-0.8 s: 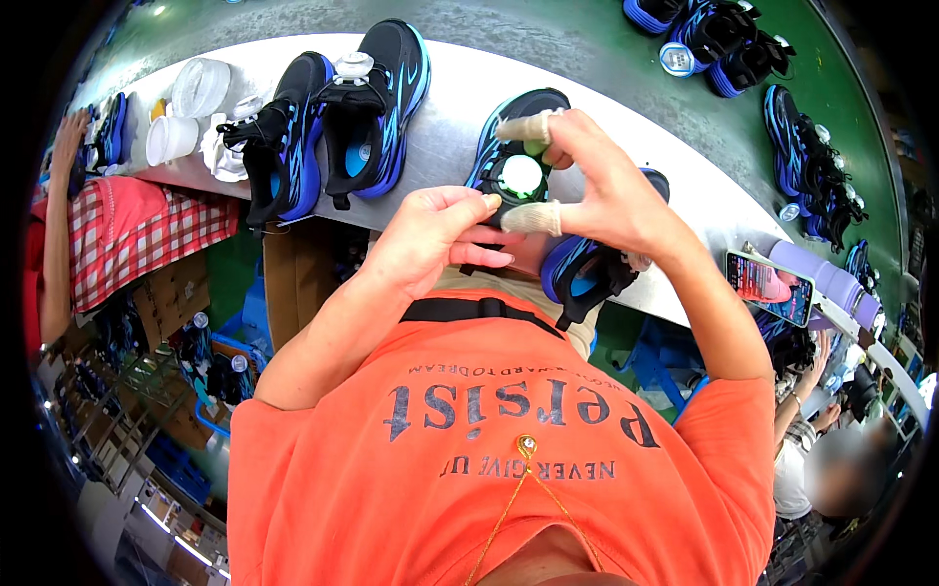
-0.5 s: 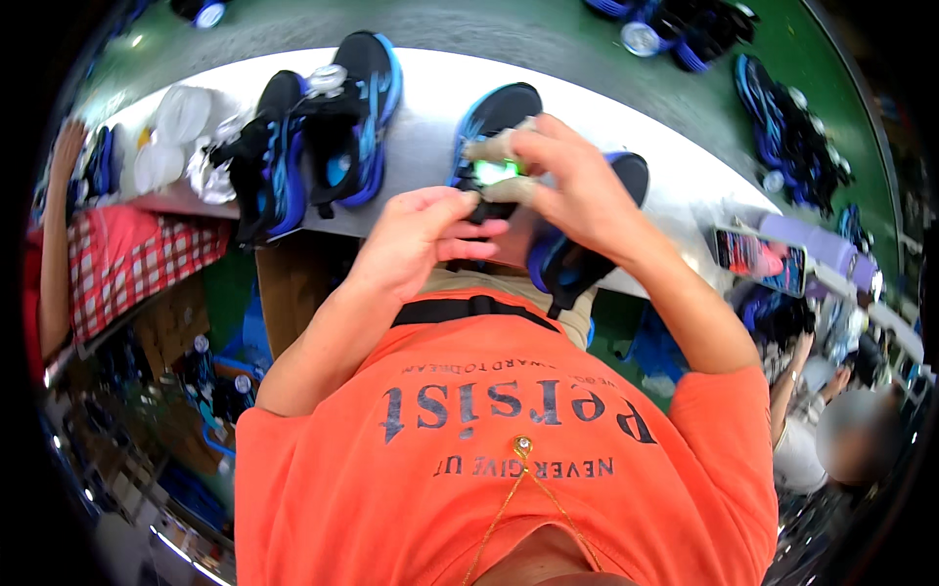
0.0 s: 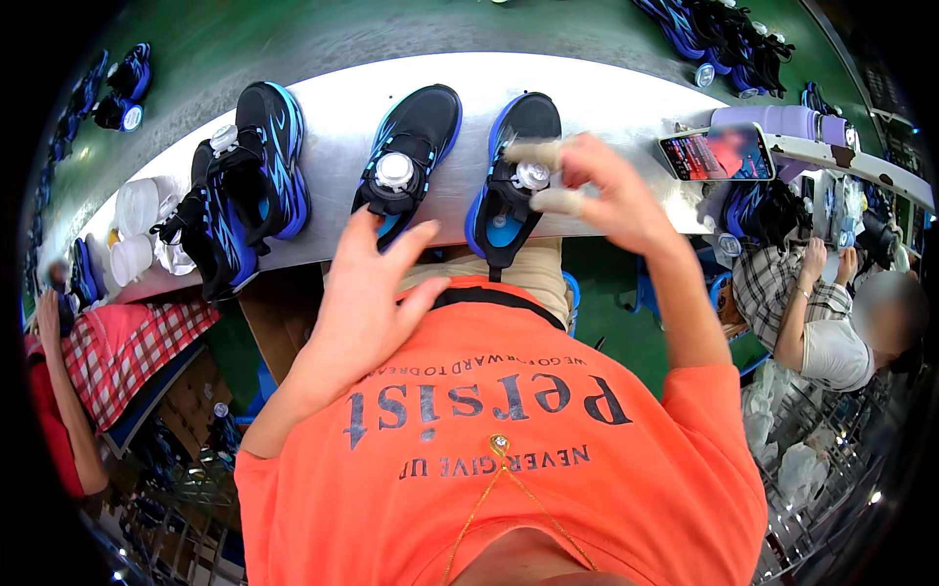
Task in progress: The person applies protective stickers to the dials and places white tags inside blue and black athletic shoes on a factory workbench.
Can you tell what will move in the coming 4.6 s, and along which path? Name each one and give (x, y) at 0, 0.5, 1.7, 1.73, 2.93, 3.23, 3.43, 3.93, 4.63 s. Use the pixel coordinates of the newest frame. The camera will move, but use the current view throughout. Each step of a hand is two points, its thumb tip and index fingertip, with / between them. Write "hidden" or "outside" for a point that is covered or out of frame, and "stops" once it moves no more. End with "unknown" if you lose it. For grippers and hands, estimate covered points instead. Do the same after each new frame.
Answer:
black and blue athletic shoe: (406, 158) (431, 172) (208, 34) stops
black and blue athletic shoe: (515, 176) (516, 173) outside stops
black and blue athletic shoe: outside outside outside outside (462, 194) (470, 189) (463, 185) (463, 184) (462, 210)
black and blue athletic shoe: hidden outside outside outside (370, 125) (370, 125) (370, 125) (370, 125) (375, 169)
left hand: (431, 279)/(432, 229) (471, 293)/(486, 237) outside outside (407, 172)/(414, 156) (430, 207)/(424, 228) (434, 214)/(437, 234) (438, 215)/(452, 231) (339, 170)/(337, 158)
right hand: (540, 187)/(524, 144) (520, 197)/(510, 159) outside (434, 1)/outside (473, 220)/(440, 185) (475, 212)/(438, 182) (467, 198)/(447, 169) (459, 206)/(455, 168) (402, 174)/(357, 124)

